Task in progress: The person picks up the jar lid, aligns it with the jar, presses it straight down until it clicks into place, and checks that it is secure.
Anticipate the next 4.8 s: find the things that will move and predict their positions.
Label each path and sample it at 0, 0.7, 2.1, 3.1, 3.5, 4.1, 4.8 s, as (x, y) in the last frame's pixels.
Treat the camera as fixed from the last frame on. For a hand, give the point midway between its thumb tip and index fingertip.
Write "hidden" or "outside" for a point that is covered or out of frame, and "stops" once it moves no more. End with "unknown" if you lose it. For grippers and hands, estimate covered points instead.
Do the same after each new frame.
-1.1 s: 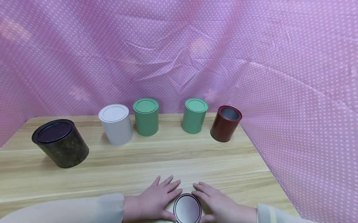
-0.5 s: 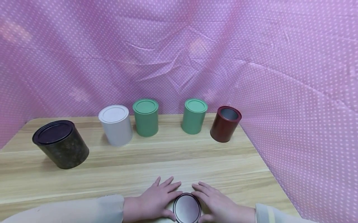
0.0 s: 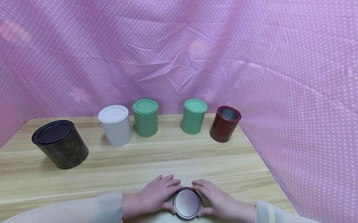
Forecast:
dark red round jar lid: (187, 203) (196, 178) (221, 141) (232, 117) (232, 110) (233, 108) (232, 112)
left hand: (178, 199) (185, 176) (210, 139) (222, 114) (221, 108) (222, 105) (222, 109)
right hand: (191, 200) (200, 176) (225, 139) (237, 118) (236, 110) (237, 109) (236, 113)

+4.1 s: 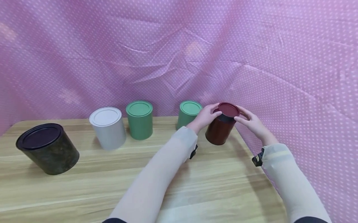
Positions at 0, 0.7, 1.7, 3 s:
dark red round jar lid: (228, 110) (228, 114) (226, 117) (226, 117)
left hand: (218, 107) (218, 111) (216, 115) (215, 116)
right hand: (232, 111) (232, 115) (230, 117) (229, 117)

